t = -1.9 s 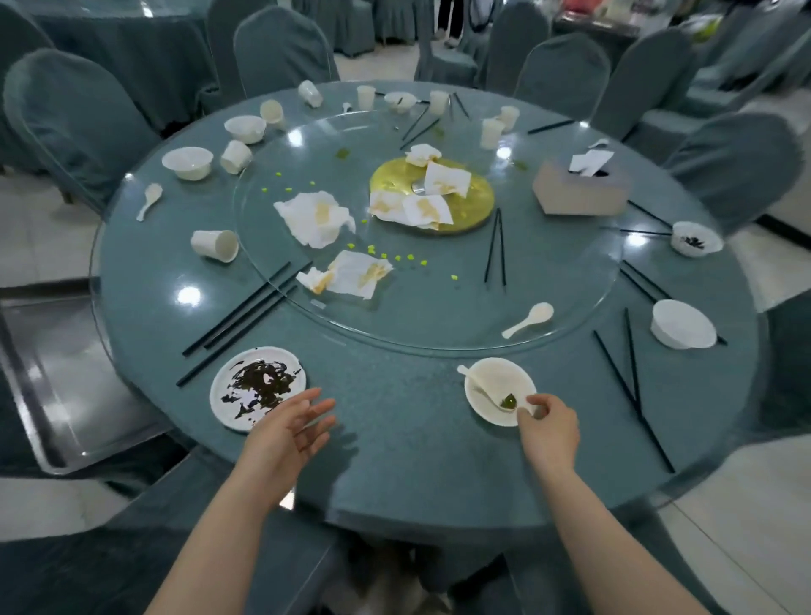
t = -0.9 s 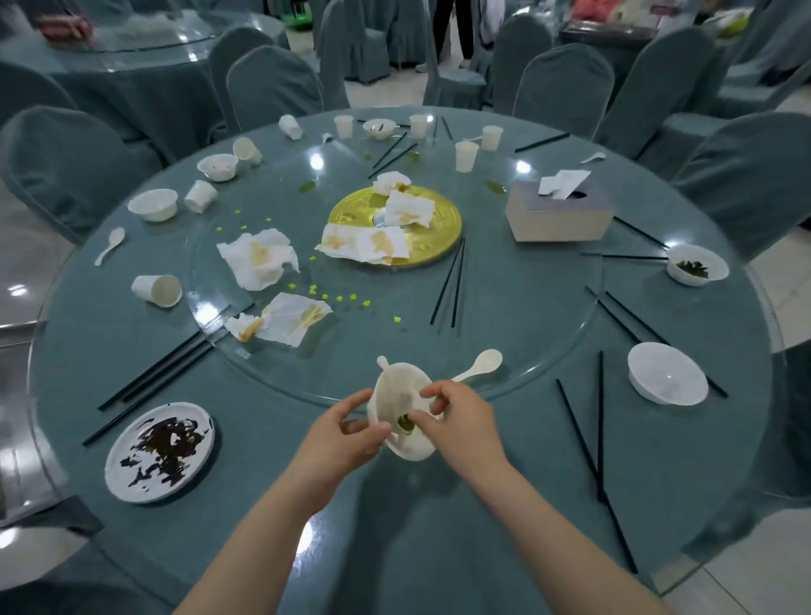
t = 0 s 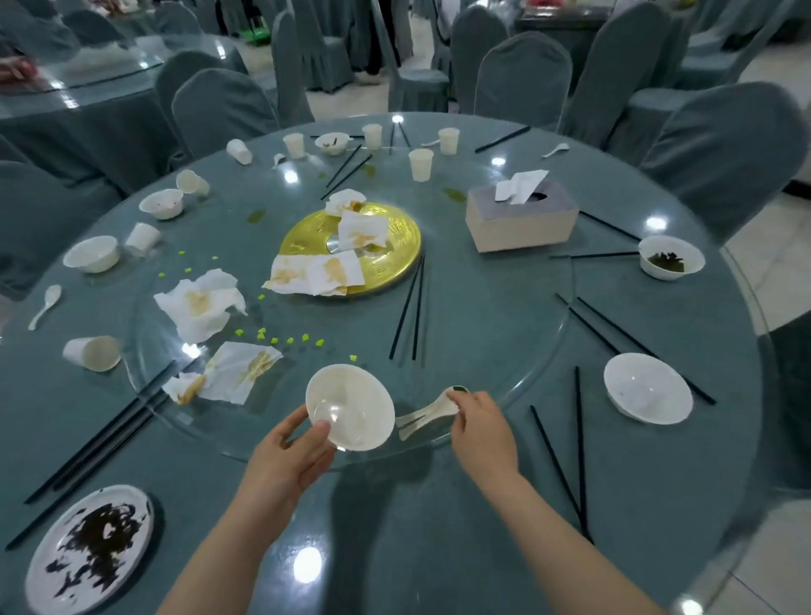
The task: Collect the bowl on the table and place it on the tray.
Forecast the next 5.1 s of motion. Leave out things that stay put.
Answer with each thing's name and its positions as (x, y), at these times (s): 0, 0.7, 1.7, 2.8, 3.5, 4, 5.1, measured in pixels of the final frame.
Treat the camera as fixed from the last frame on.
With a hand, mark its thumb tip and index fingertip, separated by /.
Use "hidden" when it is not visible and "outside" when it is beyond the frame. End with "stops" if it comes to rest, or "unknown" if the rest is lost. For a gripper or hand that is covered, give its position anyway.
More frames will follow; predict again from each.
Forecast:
cream white bowl: (350, 407) (406, 397) (327, 499) hidden hidden hidden hidden
white spoon with green residue: (431, 408) (457, 421) stops
empty white bowl: (648, 388) (640, 384) (348, 490) hidden hidden outside outside
left hand: (325, 422)/(314, 406) (383, 412)/(380, 394) (277, 506)/(314, 454) unknown
right hand: (461, 411)/(449, 390) (616, 415)/(613, 415) (391, 514)/(374, 504) unknown

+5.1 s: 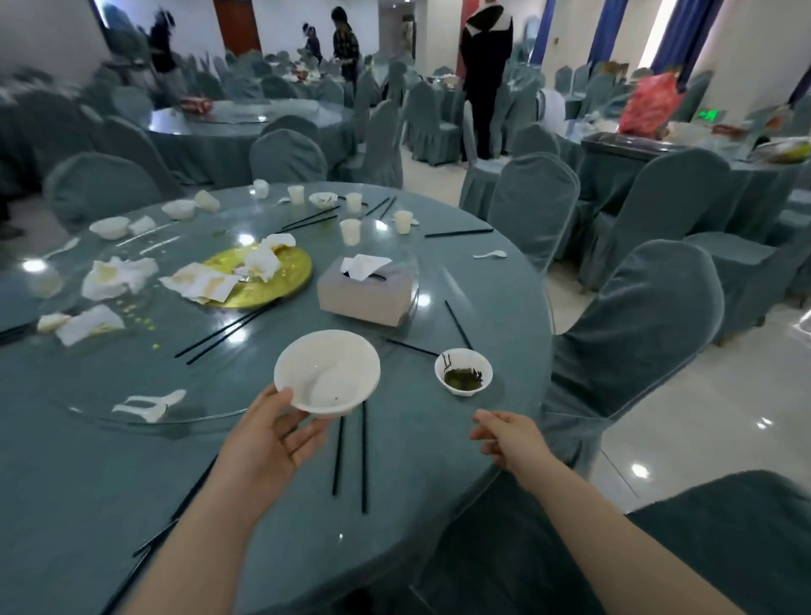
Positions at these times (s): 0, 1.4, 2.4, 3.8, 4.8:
empty white bowl: (327, 372) (394, 446) hidden hidden hidden
white bowl with green sauce: (463, 372) (441, 382) outside (752, 166) (580, 117)
left hand: (295, 391)/(304, 380) (355, 446)/(356, 428) outside (752, 162)/(747, 165) (587, 113)/(579, 116)
right hand: (479, 414)/(474, 423) (489, 395)/(501, 442) outside (810, 166)/(802, 165) (609, 106)/(606, 107)

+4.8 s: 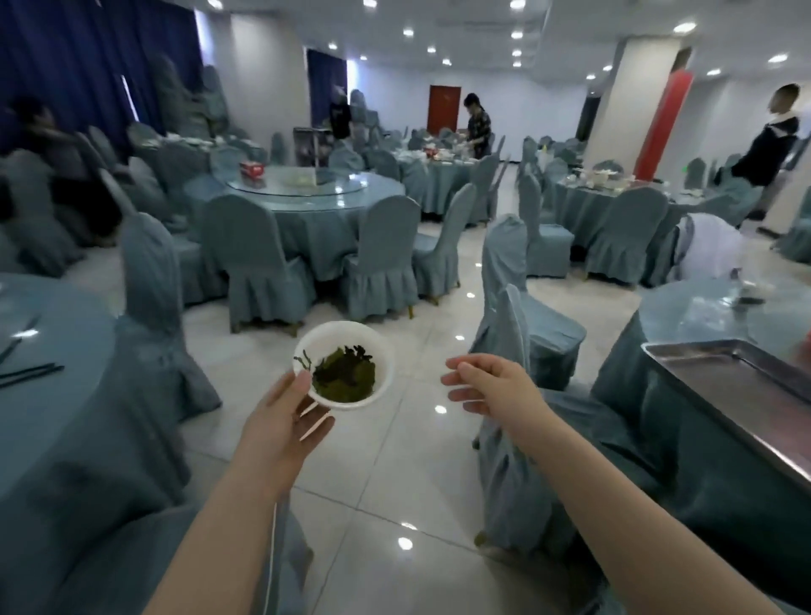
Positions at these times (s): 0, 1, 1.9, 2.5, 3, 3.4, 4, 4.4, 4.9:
white bowl with green sauce: (343, 365) (166, 257) (41, 278) outside outside outside outside outside outside
left hand: (309, 374)/(312, 367) (157, 267)/(152, 266) (44, 283)/(33, 288) outside outside outside outside outside outside
right hand: (460, 363)/(446, 363) (228, 219)/(223, 221) (75, 239)/(70, 241) outside outside outside outside outside outside

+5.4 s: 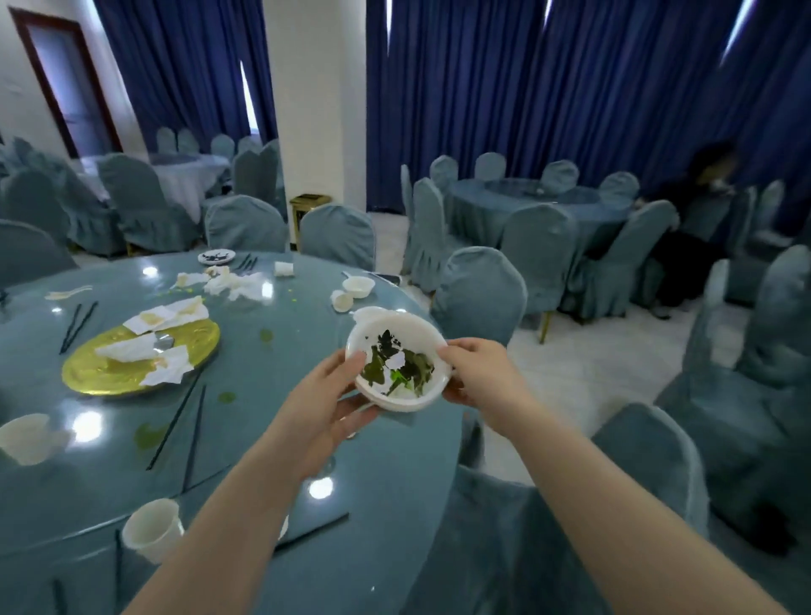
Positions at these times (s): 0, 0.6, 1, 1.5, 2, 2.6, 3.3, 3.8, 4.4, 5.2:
white bowl with vegetable scraps: (399, 360) outside (720, 371) (587, 303) (507, 294) (433, 307) (378, 327) (362, 329) (356, 314) (361, 300)
white bowl with dark sauce: (372, 318) (372, 318) (372, 318) (372, 318) (372, 318) (372, 318) (372, 318) (372, 318) (366, 295) (368, 269)
left hand: (360, 354)/(373, 355) outside/(810, 433) (718, 376)/(708, 370) (596, 302)/(585, 301) (519, 291)/(515, 291) (444, 304)/(437, 302) (387, 326)/(383, 324) (369, 327)/(364, 327) (363, 311)/(360, 312) (369, 296)/(363, 297)
right hand: (436, 352)/(429, 357) outside outside/(810, 370) (662, 293)/(655, 295) (543, 269)/(540, 273) (441, 291)/(437, 292) (373, 313)/(375, 312) (370, 300)/(370, 300) (371, 295)/(373, 293) (376, 277)/(377, 278)

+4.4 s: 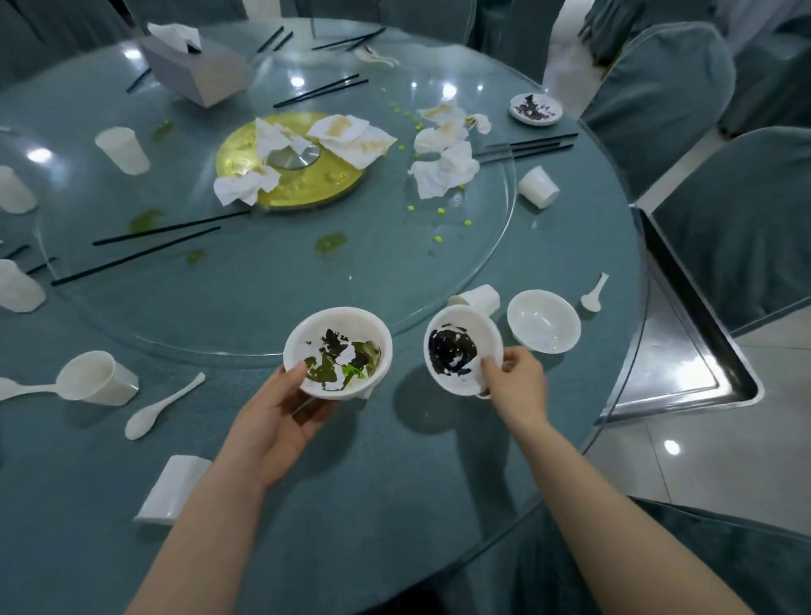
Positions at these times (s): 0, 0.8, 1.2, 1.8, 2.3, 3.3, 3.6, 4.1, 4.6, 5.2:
white bowl with vegetable scraps: (338, 353) (367, 348) (500, 388) outside hidden hidden hidden hidden hidden hidden
white bowl with dark sauce: (463, 350) (556, 322) (594, 367) outside outside outside outside outside (762, 17) (619, 38)
white soup spoon: (527, 326) (600, 292) stops
empty white bowl: (544, 321) (547, 325) (577, 365) hidden hidden hidden hidden hidden hidden hidden
left hand: (307, 365)/(319, 359) (335, 361)/(345, 349) (474, 391)/(475, 366) outside outside outside outside outside (780, 20)/(777, 9) (660, 43)/(652, 38)
right hand: (487, 359)/(492, 361) (561, 350)/(565, 353) (617, 385)/(626, 388) outside outside outside outside outside (776, 4)/(770, 5) (631, 26)/(631, 30)

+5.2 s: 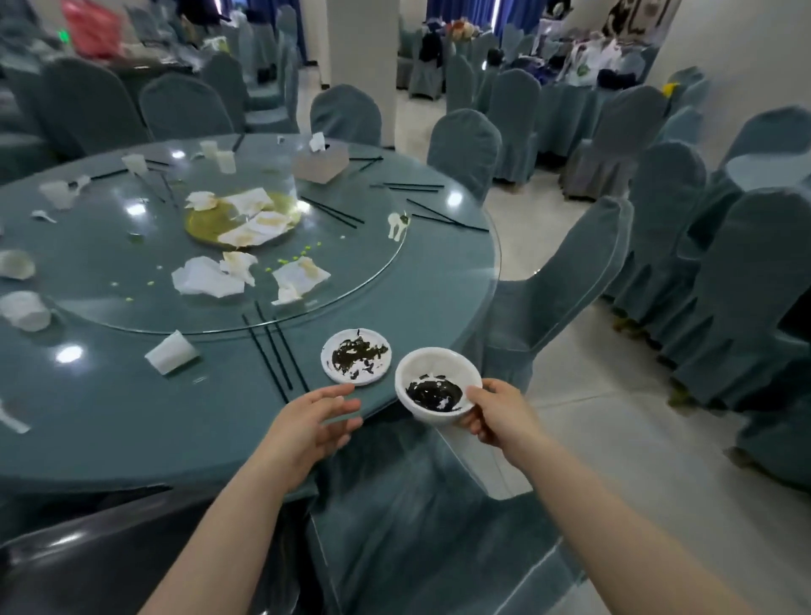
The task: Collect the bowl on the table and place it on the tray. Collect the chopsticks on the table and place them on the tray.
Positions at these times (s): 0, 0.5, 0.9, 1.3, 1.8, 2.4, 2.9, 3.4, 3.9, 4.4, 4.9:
white bowl with dark sauce: (438, 384) (429, 347) (412, 327) stops
bunch of black chopsticks: (275, 353) (275, 353) (275, 353) (275, 353) (275, 353) (269, 350) (252, 377) (258, 374) (229, 379) (158, 472) outside
left hand: (342, 401)/(355, 388) (317, 407)/(324, 393) (284, 437)/(291, 421) (175, 499)/(188, 475) outside outside/(8, 510) outside/(21, 514) outside/(10, 524) (74, 501)/(94, 480) (132, 464)/(156, 449) outside
right hand: (469, 394)/(460, 395) (447, 355)/(442, 360) (419, 345)/(418, 352) (364, 399)/(357, 398) (276, 461)/(273, 449) (272, 392)/(303, 372) (290, 395)/(297, 386) (296, 409)/(306, 398) (271, 419)/(277, 420) (260, 476)/(262, 497) outside

